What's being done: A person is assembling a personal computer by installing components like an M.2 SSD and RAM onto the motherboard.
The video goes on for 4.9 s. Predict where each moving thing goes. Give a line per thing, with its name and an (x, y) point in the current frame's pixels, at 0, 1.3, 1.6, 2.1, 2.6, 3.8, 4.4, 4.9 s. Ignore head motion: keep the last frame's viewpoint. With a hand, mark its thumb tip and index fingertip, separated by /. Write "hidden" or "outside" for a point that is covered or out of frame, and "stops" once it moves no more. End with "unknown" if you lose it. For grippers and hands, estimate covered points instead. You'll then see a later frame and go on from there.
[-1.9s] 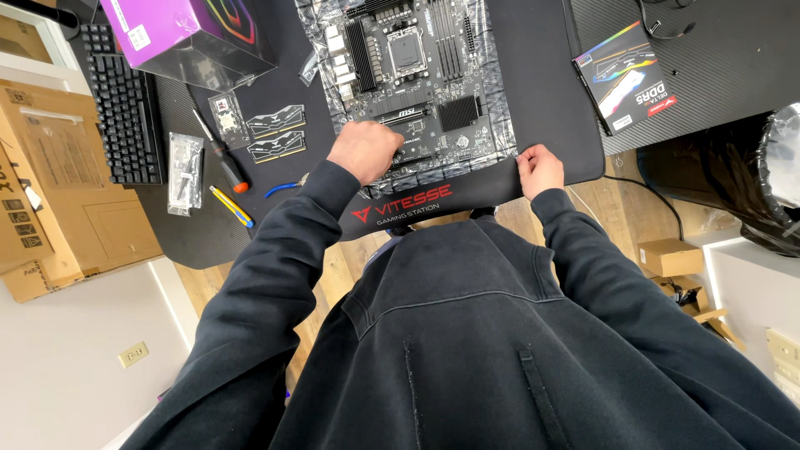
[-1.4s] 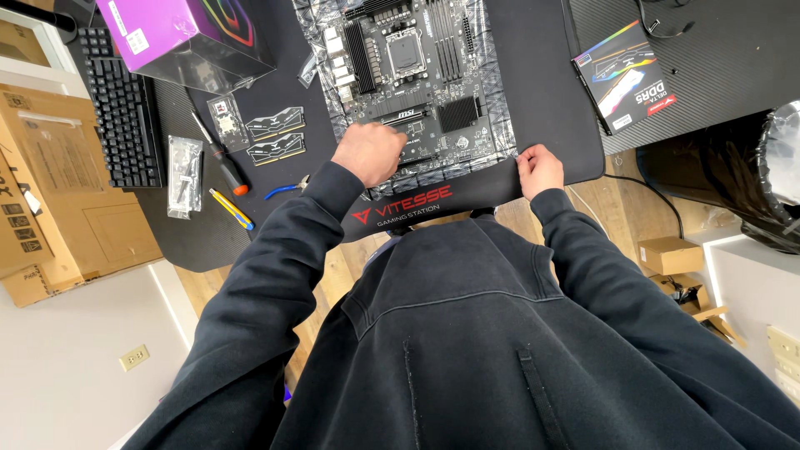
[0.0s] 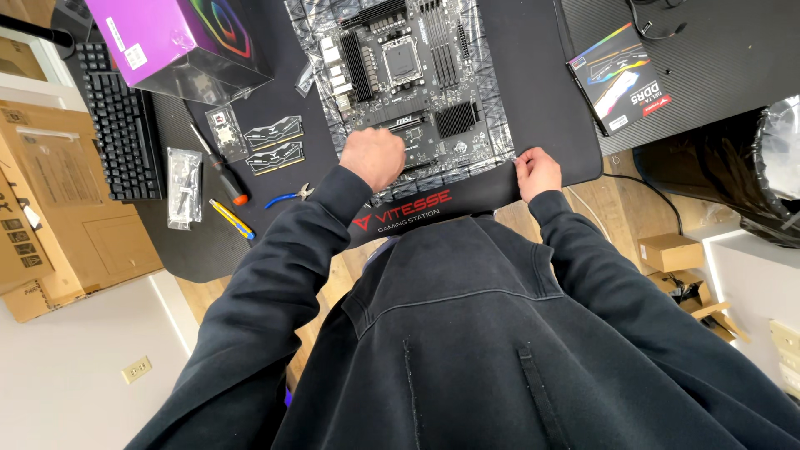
left hand: (396, 157)/(385, 160) (397, 160)/(387, 164) (398, 161)/(387, 166) (398, 158)/(389, 164) (399, 156)/(384, 163) (385, 188)/(376, 183) (386, 136)/(392, 131) (408, 108)/(416, 109)
right hand: (516, 161)/(521, 163) (517, 162)/(522, 164) (517, 162)/(521, 163) (518, 160)/(522, 162) (518, 162)/(522, 164) (518, 162)/(522, 164) (529, 146)/(535, 158) (532, 140)/(538, 151)

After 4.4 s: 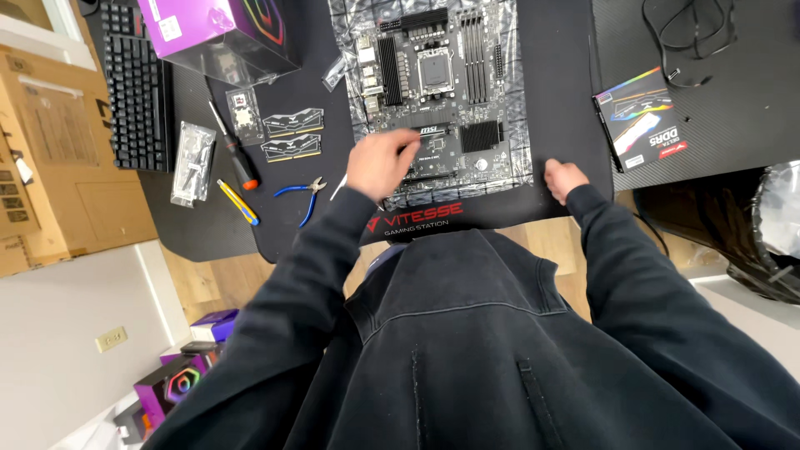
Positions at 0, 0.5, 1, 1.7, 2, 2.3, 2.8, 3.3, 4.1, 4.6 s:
left hand: (415, 143)/(421, 138) (438, 116)/(445, 119) (436, 114)/(442, 117) (460, 107)/(461, 107) (456, 105)/(446, 110) (456, 103)/(453, 97) (456, 109)/(451, 106) (456, 99)/(451, 103) (461, 97)/(450, 105) (464, 101)/(449, 107)
right hand: (546, 168)/(550, 181) (551, 164)/(555, 175) (552, 164)/(556, 174) (558, 161)/(573, 170) stops

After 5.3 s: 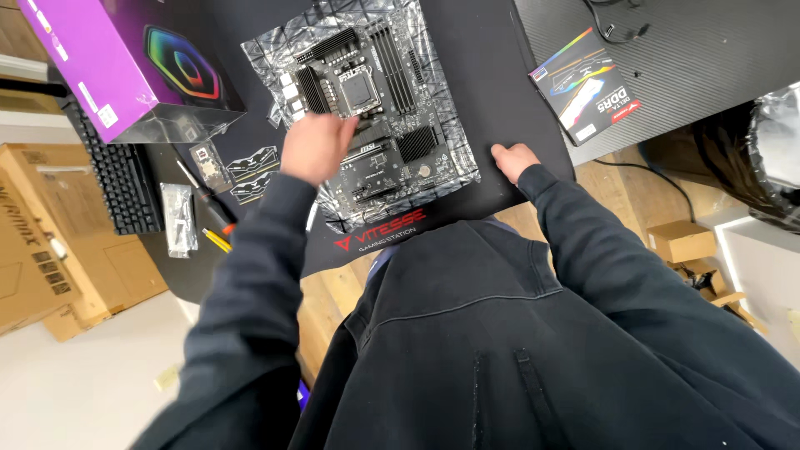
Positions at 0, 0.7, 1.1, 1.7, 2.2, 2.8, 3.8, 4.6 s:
small precision screwdriver: hidden (282, 247) (293, 267) (274, 248) (294, 211) hidden hidden hidden
left hand: (355, 120)/(338, 146) (263, 240)/(282, 266) (278, 261)/(288, 283) (256, 245)/(277, 270) (285, 211)/(293, 208) (300, 159)/(308, 158) (326, 135)/(324, 142) (321, 131)/(314, 141)
right hand: (491, 152)/(494, 170) (298, 244)/(293, 234) (344, 225)/(345, 225) (494, 114)/(497, 121) (490, 136)/(493, 149) (473, 173)/(477, 185) stops

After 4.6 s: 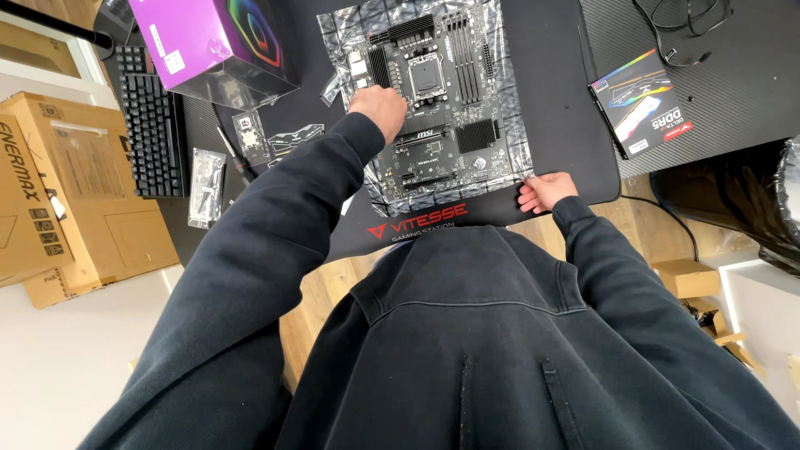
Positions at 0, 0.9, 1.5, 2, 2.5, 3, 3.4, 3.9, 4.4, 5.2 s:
small precision screwdriver: hidden hidden hidden hidden hidden hidden hidden hidden (465, 204) (441, 219)
left hand: (387, 116)/(379, 124) (385, 118)/(381, 124) (384, 117)/(381, 123) (382, 120)/(377, 126) (383, 119)/(377, 127) (380, 119)/(375, 126) (380, 117)/(372, 125) (383, 155)/(377, 170) (454, 208)/(454, 214) (435, 221)/(436, 229)
right hand: (523, 178)/(521, 191) (523, 177)/(522, 192) (523, 177)/(522, 191) (522, 178)/(522, 191) (523, 177)/(522, 191) (522, 178)/(522, 191) (522, 178)/(521, 191) (524, 179)/(521, 190) (494, 193)/(485, 184) (570, 127)/(568, 117)

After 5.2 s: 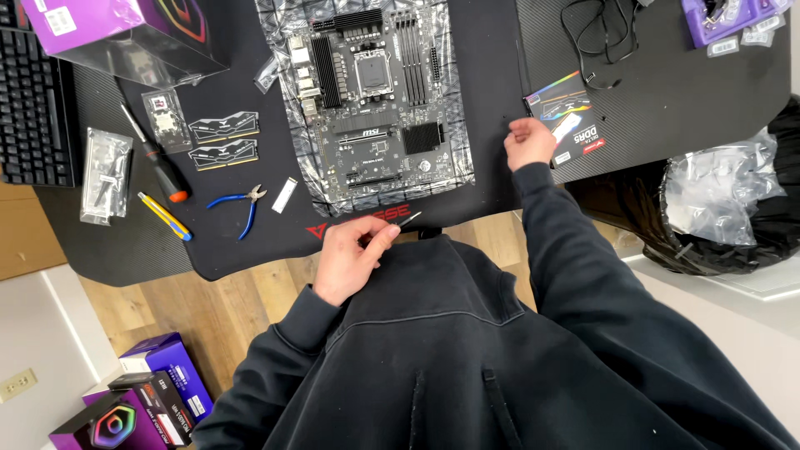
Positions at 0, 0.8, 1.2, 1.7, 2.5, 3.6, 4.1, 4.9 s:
small precision screwdriver: (400, 225) (391, 234) (362, 233) (311, 234) (317, 191) (310, 195) stops
dark gray M.2 heatsink cover: (365, 121) (365, 121) (353, 122) (487, 142) (494, 161) stops
M.2 SSD with white label: (284, 195) (284, 195) (284, 195) (284, 195) (283, 199) (271, 167) (362, 123) (376, 119)
left hand: (394, 228)/(394, 235) (392, 235)/(389, 241) (354, 239)/(357, 245) (297, 242)/(306, 250) (316, 198)/(306, 196) (267, 180)/(259, 166) (353, 127)/(359, 113) (366, 127)/(367, 116)
right hand: (512, 136)/(511, 127) (511, 120)/(522, 107) (366, 126)/(361, 112) (483, 149)/(489, 143) (475, 203)/(479, 194) (466, 208)/(456, 204) (414, 127)/(408, 119) (406, 128)/(400, 121)

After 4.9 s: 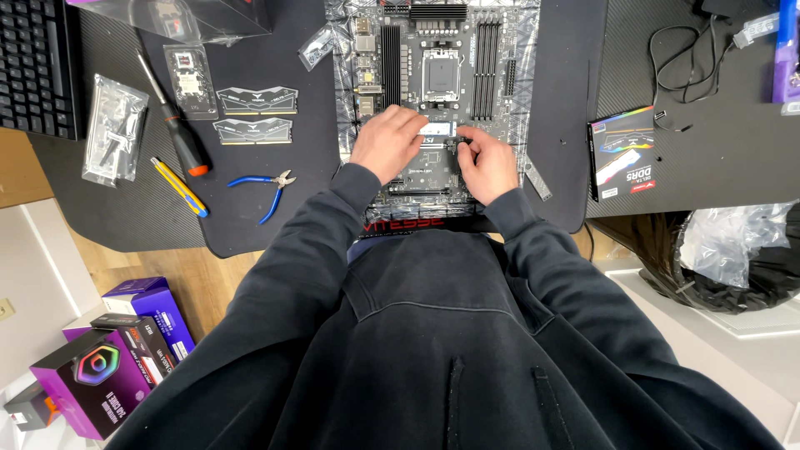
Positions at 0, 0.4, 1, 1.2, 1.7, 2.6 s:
left hand: (421, 135)/(424, 123) (422, 133)/(424, 126) (416, 140)/(424, 121) (392, 145)/(391, 130) (394, 154)/(401, 129) (400, 163)/(401, 144)
right hand: (465, 144)/(458, 134) (467, 143)/(459, 135) (463, 149)/(460, 135) (465, 146)/(460, 126) (429, 159)/(416, 136) (432, 164)/(414, 135)

